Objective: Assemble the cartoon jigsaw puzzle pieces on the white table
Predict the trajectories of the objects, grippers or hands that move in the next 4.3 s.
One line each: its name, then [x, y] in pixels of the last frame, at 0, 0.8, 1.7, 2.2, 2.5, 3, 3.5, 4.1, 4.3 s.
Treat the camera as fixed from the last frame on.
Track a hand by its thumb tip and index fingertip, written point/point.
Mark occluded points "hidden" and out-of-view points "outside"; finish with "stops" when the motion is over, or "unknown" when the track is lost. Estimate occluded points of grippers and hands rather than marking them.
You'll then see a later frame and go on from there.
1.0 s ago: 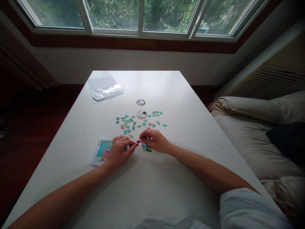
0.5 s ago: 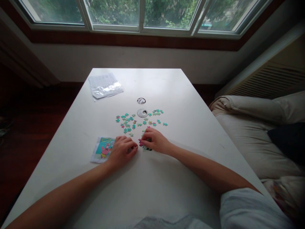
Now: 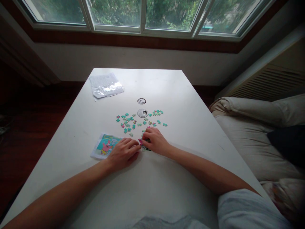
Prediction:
pink jigsaw piece: [141, 142] [142, 137] [141, 134] [140, 132] [139, 132] [139, 132] [138, 133] stops
partly assembled cartoon jigsaw section: [146, 146] [146, 139] [145, 132] [145, 132] [145, 132] [144, 133] [143, 135] stops
cartoon reference picture card: [106, 147] [105, 146] [105, 146] [105, 146] [105, 146] [105, 146] [103, 143] stops
left hand: [138, 152]/[142, 149] [138, 152]/[144, 142] [139, 144]/[144, 135] [138, 146]/[143, 137] [138, 145]/[142, 136] [137, 143]/[141, 137] [136, 137]/[137, 135] stops
right hand: [142, 140]/[145, 142] [144, 138]/[143, 135] [144, 128]/[145, 128] [146, 129]/[147, 128] [145, 130]/[147, 129] [144, 131]/[146, 130] [142, 133]/[145, 132] stops

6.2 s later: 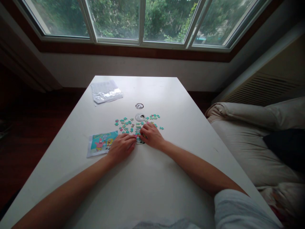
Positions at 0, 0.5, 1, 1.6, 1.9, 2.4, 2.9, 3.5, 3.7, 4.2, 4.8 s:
left hand: [135, 143]/[138, 142] [136, 146]/[139, 144] [135, 146]/[140, 141] [135, 148]/[141, 144] [135, 147]/[141, 144] [139, 155]/[142, 155] [140, 159]/[144, 158] [140, 158]/[143, 158] [140, 158]/[144, 158] [140, 158]/[143, 158] [138, 150]/[141, 151]
right hand: [139, 136]/[142, 135] [141, 134]/[141, 133] [149, 125]/[147, 126] [154, 121]/[153, 122] [150, 123]/[150, 122] [149, 124]/[149, 123] [149, 127]/[150, 125] [149, 125]/[147, 123] [149, 125]/[146, 124] [150, 124]/[148, 123] [149, 124]/[150, 125]

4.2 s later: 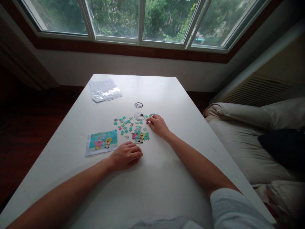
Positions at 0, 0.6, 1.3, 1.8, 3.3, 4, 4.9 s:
pink jigsaw piece: [148, 122] [148, 123] [134, 135] [133, 135] [130, 135] stops
left hand: [139, 157]/[142, 157] [136, 149]/[140, 150] [131, 139]/[132, 138] [131, 138]/[132, 139] [128, 135]/[131, 134] [129, 137]/[132, 135] [127, 137]/[130, 136]
right hand: [148, 123]/[147, 122] [148, 123]/[149, 124] [137, 138]/[137, 138] [136, 138]/[136, 137] [138, 136]/[137, 135] stops

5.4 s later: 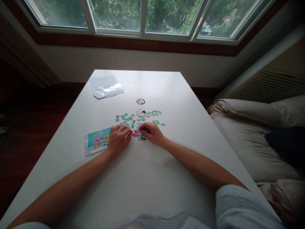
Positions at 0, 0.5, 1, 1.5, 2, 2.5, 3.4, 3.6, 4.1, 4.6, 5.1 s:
left hand: [130, 134]/[132, 133] [134, 139]/[136, 137] [139, 147]/[141, 145] [136, 145]/[141, 140] [137, 146]/[141, 141] [136, 144]/[140, 140] [122, 125]/[121, 123] [122, 125]/[121, 123] [120, 126]/[122, 123] stops
right hand: [142, 132]/[140, 131] [147, 124]/[146, 123] [152, 119]/[151, 119] [152, 119]/[151, 119] [153, 118]/[151, 118] [152, 119]/[151, 119] [150, 120]/[149, 120] stops

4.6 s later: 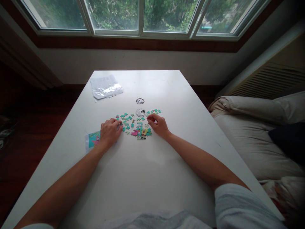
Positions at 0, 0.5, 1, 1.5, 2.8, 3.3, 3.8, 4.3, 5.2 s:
pink and teal jigsaw piece: [121, 125] [122, 124] [122, 125] [122, 124] [121, 125] [128, 128] [130, 129] [131, 132] [132, 134]
partly assembled cartoon jigsaw section: [143, 132] [143, 132] [143, 132] [143, 132] [143, 132] [141, 133] [141, 134] [141, 137] [141, 138]
left hand: [122, 126]/[122, 123] [122, 126]/[123, 122] [123, 126]/[126, 123] [122, 126]/[124, 124] [121, 126]/[121, 126] [127, 129]/[129, 127] [129, 129]/[130, 127] [131, 132]/[131, 132] [132, 135]/[132, 134]
right hand: [149, 120]/[147, 120] [149, 121]/[148, 120] [148, 121]/[147, 120] [148, 121]/[147, 121] [163, 109]/[162, 109] [143, 130]/[141, 129] [139, 139]/[137, 136] [138, 139]/[137, 138] [138, 139]/[138, 138]

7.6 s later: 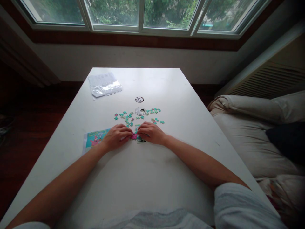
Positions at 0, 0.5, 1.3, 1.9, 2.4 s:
pale pink and green jigsaw piece: [155, 123] [155, 123] [154, 121] [144, 125] [136, 131]
partly assembled cartoon jigsaw section: [141, 137] [143, 131] [143, 131] [143, 131] [140, 131]
right hand: [139, 135]/[138, 136] [158, 114]/[156, 115] [153, 120]/[154, 120] [145, 127]/[144, 126] [139, 134]/[137, 133]

